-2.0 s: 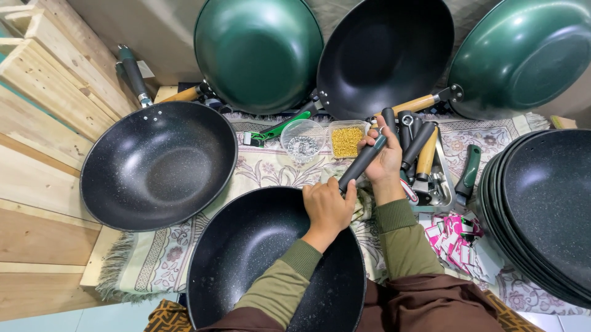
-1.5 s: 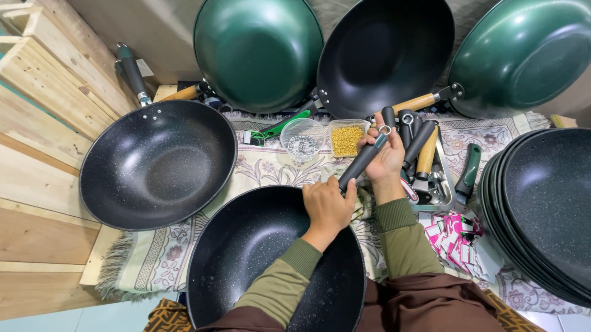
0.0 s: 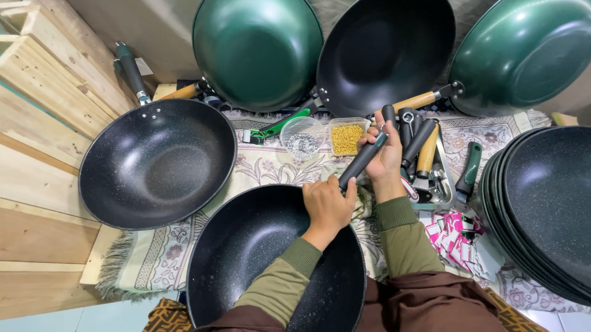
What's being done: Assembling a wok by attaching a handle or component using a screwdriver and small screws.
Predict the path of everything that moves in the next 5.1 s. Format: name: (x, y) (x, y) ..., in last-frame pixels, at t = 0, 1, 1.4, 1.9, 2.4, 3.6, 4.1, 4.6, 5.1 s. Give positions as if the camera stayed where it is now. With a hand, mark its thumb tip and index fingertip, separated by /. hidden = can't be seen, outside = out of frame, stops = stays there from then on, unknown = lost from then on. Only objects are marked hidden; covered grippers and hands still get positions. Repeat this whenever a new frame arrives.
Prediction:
right hand: (389, 123)/(376, 113) (396, 124)/(376, 116) (393, 127)/(378, 114) (393, 127)/(383, 126) (389, 123)/(377, 116) (382, 123)/(375, 113) (393, 127)/(378, 114) (395, 125)/(382, 124) (391, 122)/(381, 126)

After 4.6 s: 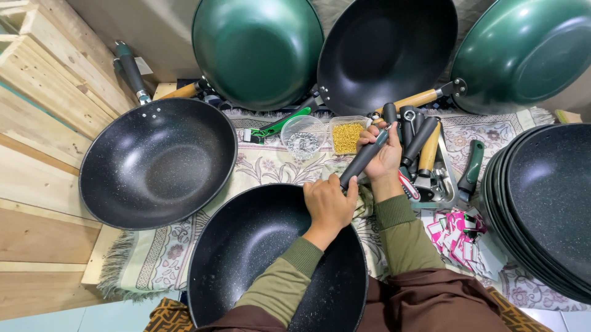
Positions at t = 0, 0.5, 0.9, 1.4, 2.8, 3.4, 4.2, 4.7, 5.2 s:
right hand: (396, 123)/(383, 123) (392, 121)/(382, 124) (390, 121)/(381, 124) (387, 118)/(374, 114) (377, 116)/(364, 123) (394, 115)/(385, 101) (389, 136)/(377, 124) (387, 129)/(380, 124) (387, 130)/(380, 127)

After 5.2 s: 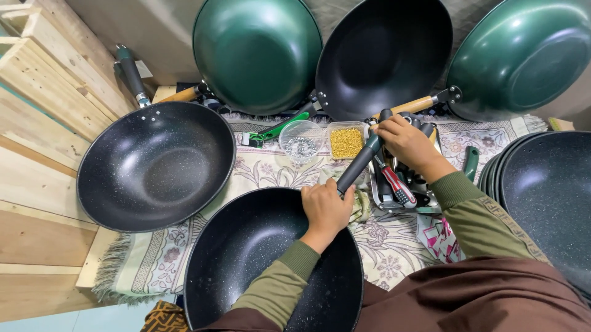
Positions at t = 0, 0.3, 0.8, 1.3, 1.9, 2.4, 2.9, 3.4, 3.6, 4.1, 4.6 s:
right hand: (384, 135)/(377, 132) (386, 131)/(378, 127) (387, 133)/(374, 129) (390, 127)/(376, 114) (387, 133)/(375, 122) (392, 126)/(372, 126) (391, 125)/(375, 129) (391, 125)/(374, 129) (390, 125)/(376, 130) (380, 127)/(371, 126) (381, 132)/(376, 131)

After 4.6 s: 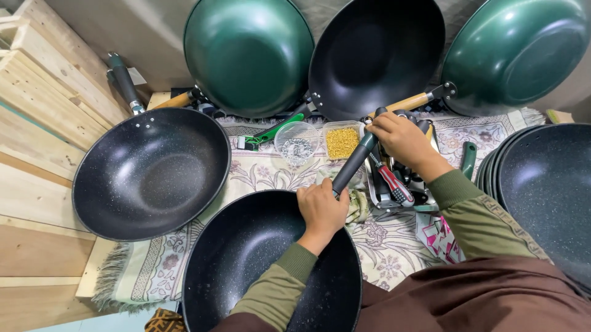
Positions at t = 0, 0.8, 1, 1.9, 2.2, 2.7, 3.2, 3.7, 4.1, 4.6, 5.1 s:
left hand: (344, 191)/(333, 195) (345, 191)/(332, 194) (345, 191)/(331, 193) (344, 190)/(333, 194) (344, 189)/(333, 195) (345, 190)/(332, 194) (348, 186)/(335, 183) (348, 187)/(333, 189) stops
right hand: (377, 130)/(372, 129) (377, 130)/(373, 130) (376, 128)/(373, 131) (380, 133)/(370, 117) (378, 131)/(364, 123) (376, 128)/(365, 127) (375, 127)/(366, 129) (372, 127)/(366, 115) (372, 126)/(367, 116) (370, 127)/(367, 122) (370, 127)/(368, 123)

